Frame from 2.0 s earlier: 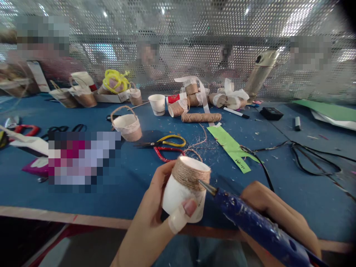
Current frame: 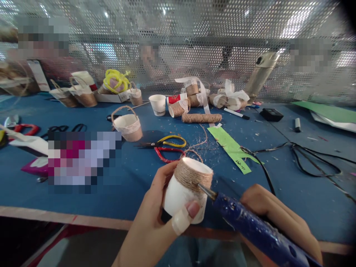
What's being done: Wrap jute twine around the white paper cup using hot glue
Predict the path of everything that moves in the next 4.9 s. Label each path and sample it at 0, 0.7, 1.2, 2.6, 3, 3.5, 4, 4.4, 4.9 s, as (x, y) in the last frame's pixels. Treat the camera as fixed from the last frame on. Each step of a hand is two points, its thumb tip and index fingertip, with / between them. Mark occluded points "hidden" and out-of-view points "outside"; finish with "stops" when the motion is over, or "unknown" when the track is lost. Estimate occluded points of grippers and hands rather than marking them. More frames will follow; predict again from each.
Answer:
left hand: (201, 192)/(184, 169) (198, 191)/(181, 166) (197, 190)/(181, 166) (202, 194)/(184, 171) (202, 194)/(185, 170) (203, 194)/(185, 170) (204, 197)/(187, 171) (206, 199)/(189, 172) (206, 201)/(189, 172)
right hand: (238, 210)/(251, 231) (238, 210)/(250, 231) (236, 209)/(248, 230) (241, 206)/(252, 234) (239, 210)/(251, 234) (239, 210)/(251, 234) (240, 213)/(250, 235) (247, 216)/(252, 239) (255, 233)/(251, 241)

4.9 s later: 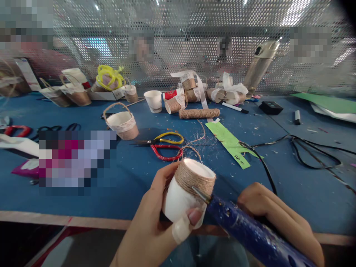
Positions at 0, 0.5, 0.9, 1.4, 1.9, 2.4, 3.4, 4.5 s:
white paper cup partly wrapped in twine: (189, 192) (190, 192) (191, 194) (189, 192) (185, 190) (180, 188) stops
left hand: (203, 199)/(186, 169) (206, 202)/(187, 170) (206, 202)/(189, 172) (204, 197)/(187, 171) (199, 192)/(181, 166) (189, 189)/(176, 164) stops
right hand: (253, 229)/(250, 237) (246, 224)/(251, 237) (245, 221)/(249, 233) (249, 226)/(247, 236) (244, 211)/(252, 235) stops

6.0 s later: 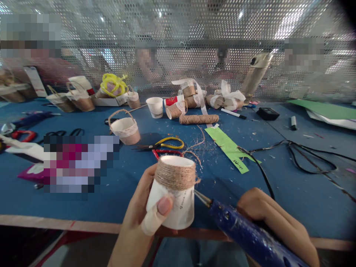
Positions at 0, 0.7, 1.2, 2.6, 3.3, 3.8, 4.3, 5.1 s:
right hand: (236, 215)/(249, 238) (237, 215)/(249, 238) (249, 228)/(249, 239) (236, 212)/(249, 238) (241, 211)/(259, 239) (238, 209)/(260, 241) (238, 209)/(261, 242) (239, 212)/(259, 240)

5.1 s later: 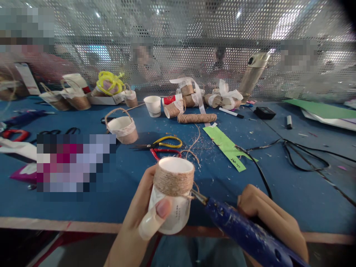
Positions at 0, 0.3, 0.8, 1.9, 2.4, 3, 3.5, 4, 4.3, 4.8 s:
left hand: (170, 194)/(174, 169) (174, 190)/(170, 168) (177, 193)/(175, 171) (180, 191)/(174, 167) (179, 192)/(175, 168) (179, 192)/(175, 168) (178, 192)/(173, 169) (180, 191)/(175, 168) stops
right hand: (236, 209)/(255, 236) (238, 211)/(256, 237) (245, 215)/(255, 238) (244, 217)/(252, 237) (244, 217)/(252, 237) (251, 220)/(252, 238) (244, 215)/(251, 237) (240, 211)/(251, 236) (243, 215)/(252, 237) (240, 212)/(251, 236)

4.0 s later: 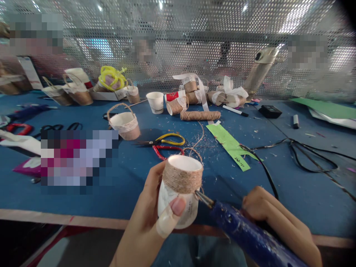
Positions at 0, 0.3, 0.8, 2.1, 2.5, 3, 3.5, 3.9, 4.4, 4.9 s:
right hand: (245, 212)/(256, 237) (250, 216)/(257, 238) (245, 212)/(256, 237) (249, 217)/(255, 236) (248, 220)/(255, 236) (244, 220)/(257, 238) (246, 218)/(255, 235) (244, 217)/(257, 239) (247, 217)/(257, 237) (241, 212)/(254, 241)

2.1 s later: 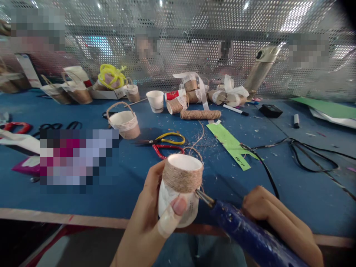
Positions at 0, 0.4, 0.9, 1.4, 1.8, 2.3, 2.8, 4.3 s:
right hand: (250, 217)/(256, 236) (249, 220)/(256, 236) (244, 220)/(257, 238) (247, 218)/(255, 235) (245, 217)/(257, 239) (248, 217)/(258, 237) (241, 211)/(255, 240) (247, 211)/(256, 241)

